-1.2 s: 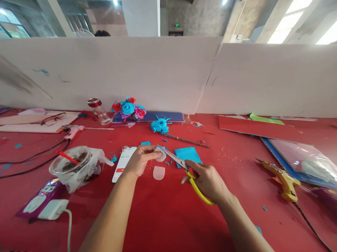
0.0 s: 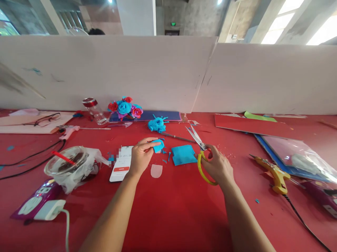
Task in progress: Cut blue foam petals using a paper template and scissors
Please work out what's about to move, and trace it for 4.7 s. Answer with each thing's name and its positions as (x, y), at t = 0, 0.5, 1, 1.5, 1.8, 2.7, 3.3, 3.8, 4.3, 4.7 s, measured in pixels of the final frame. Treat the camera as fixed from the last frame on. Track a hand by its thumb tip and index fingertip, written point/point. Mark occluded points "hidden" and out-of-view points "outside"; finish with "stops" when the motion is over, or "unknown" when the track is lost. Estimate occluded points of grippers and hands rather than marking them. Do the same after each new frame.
scissors with yellow and red handles: (204, 150) (221, 156) stops
medium pink petal template: hidden (151, 151) (133, 140) (140, 143) (145, 149) (159, 148) stops
folded blue foam sheet: (184, 155) (184, 155) (184, 151) (197, 148) stops
blue foam petal: (158, 146) hidden hidden hidden (147, 146) hidden hidden (162, 145) stops
left hand: (153, 145)/(160, 142) (153, 151)/(153, 151) (132, 140)/(133, 135) (139, 142)/(139, 141) (145, 147)/(146, 147) (158, 149)/(159, 144) stops
right hand: (199, 154)/(204, 148) (216, 160)/(223, 156) (177, 166)/(173, 163) (159, 155)/(155, 152) (177, 151)/(172, 149) (163, 149)/(162, 145) (163, 148)/(164, 146) (163, 148)/(165, 149) (164, 147)/(163, 149) (166, 147)/(164, 149)

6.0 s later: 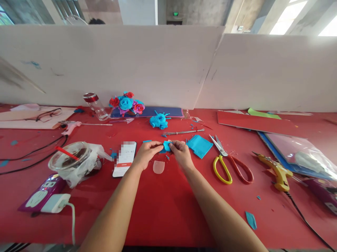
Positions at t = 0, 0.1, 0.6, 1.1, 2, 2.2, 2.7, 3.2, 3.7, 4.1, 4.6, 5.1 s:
blue foam petal: (166, 146) (166, 146) (166, 146) (165, 145) (167, 144) (167, 144) (164, 141) (162, 141) (167, 141) (167, 142) (162, 142) (155, 139)
blue foam petal: hidden hidden hidden (171, 145) (167, 166) stops
left hand: (165, 146)/(166, 145) (165, 146)/(166, 145) (164, 146)/(166, 146) (162, 147)/(161, 139) (164, 145)/(165, 144) (164, 145)/(165, 146) (160, 143)/(160, 144) (160, 144)/(161, 145) (164, 144)/(166, 141) (164, 145)/(166, 143) (164, 144)/(164, 141) (156, 140)/(155, 139)
right hand: (168, 143)/(168, 145) (168, 144)/(168, 145) (167, 145)/(168, 143) (168, 145)/(167, 143) (168, 143)/(169, 144) (169, 143)/(169, 145) (169, 143)/(169, 142) (163, 148)/(162, 146) (167, 146)/(165, 146) (167, 146)/(166, 146) (167, 145)/(166, 147) (223, 166)/(225, 159)

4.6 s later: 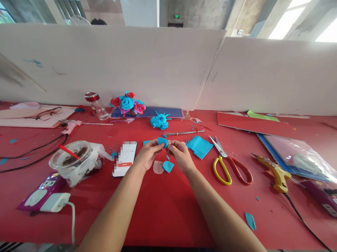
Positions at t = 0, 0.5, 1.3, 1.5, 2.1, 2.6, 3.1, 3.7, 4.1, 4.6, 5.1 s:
scissors with yellow and red handles: (223, 155) (224, 156) (235, 158) (189, 160) (177, 157) (178, 157) (179, 157) stops
blue foam petal: (163, 142) (156, 139) stops
left hand: (165, 144)/(165, 142) (157, 141)/(156, 139) (157, 139)/(156, 139) (158, 140)/(156, 139) (162, 144)/(159, 140) (162, 143)/(160, 134) (161, 143)/(160, 140) (159, 142)/(157, 139) (161, 143)/(160, 135) (161, 143)/(160, 134) (161, 142)/(159, 140)
right hand: (168, 145)/(167, 147) (223, 167)/(225, 161) (226, 172)/(233, 156) (185, 172)/(191, 152) (174, 164)/(176, 150) (174, 164)/(177, 151) (176, 165)/(179, 152) (179, 164)/(180, 149) (177, 163)/(179, 150) (177, 163)/(179, 151) (179, 162)/(180, 152)

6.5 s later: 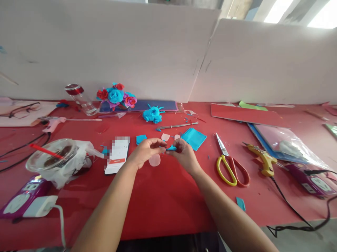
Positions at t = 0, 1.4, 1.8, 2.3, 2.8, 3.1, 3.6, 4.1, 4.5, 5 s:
scissors with yellow and red handles: (226, 155) (226, 155) (226, 155) (226, 155) (226, 155) (226, 155) (226, 155) (226, 155) (228, 163) (177, 178)
blue foam petal: (171, 148) (168, 147) (169, 144) (176, 139) (174, 142) (175, 141) (162, 135) (155, 134) stops
left hand: (166, 149)/(166, 145) (165, 143)/(166, 143) (163, 138)/(166, 139) (175, 148)/(168, 140) (172, 146)/(167, 143) (173, 144)/(166, 139) (162, 137)/(160, 138) (155, 139)/(155, 135) stops
right hand: (166, 151)/(174, 149) (175, 145)/(174, 149) (175, 146)/(176, 148) (180, 142)/(181, 142) (178, 144)/(181, 143) (180, 143)/(182, 142) (204, 153)/(201, 144) (226, 166)/(228, 158) (237, 186)/(218, 163) (189, 187)/(169, 180)

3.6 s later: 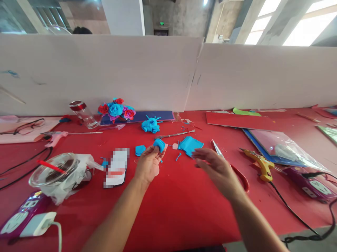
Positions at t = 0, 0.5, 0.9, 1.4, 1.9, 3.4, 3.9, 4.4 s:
scissors with yellow and red handles: (223, 160) (224, 162) (222, 170) (173, 187) (172, 185) (209, 174) (228, 165) (223, 165)
blue foam petal: (159, 145) (153, 144) (152, 144) (154, 145) (154, 146) (149, 144) (149, 149) (158, 143)
left hand: (159, 147)/(157, 149) (153, 149)/(152, 145) (152, 150)/(152, 143) (153, 149)/(152, 145) (153, 149)/(151, 146) (151, 148)/(148, 144) (150, 146)/(151, 146) (161, 148)/(161, 148)
right hand: (199, 161)/(197, 152) (224, 173)/(226, 165) (231, 192)/(214, 170) (185, 195)/(167, 190) (182, 193)/(167, 189) (206, 174)/(199, 169) (222, 170)/(229, 166) (222, 172)/(225, 165)

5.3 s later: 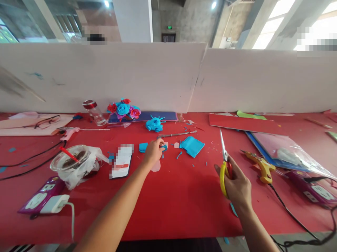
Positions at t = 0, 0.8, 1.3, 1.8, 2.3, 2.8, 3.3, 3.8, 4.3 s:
scissors with yellow and red handles: (225, 160) (170, 167) (170, 168) (170, 168) (170, 168) (170, 168) (172, 167) (178, 162) (194, 154)
blue foam petal: (164, 148) (145, 141) (146, 142) (146, 142) (147, 142) (149, 142) (151, 143) (152, 144) (144, 144)
left hand: (167, 148)/(166, 145) (145, 141)/(143, 139) (145, 142)/(145, 139) (146, 142)/(144, 139) (146, 142)/(145, 140) (149, 143)/(145, 142) (149, 141)/(147, 143) (151, 142)/(151, 144) (144, 140)/(144, 138)
right hand: (218, 164)/(226, 157) (175, 169)/(169, 176) (174, 170)/(169, 177) (175, 170)/(168, 175) (175, 169)/(167, 174) (175, 169)/(167, 174) (176, 168)/(170, 173) (183, 165)/(173, 167) (191, 156)/(189, 158)

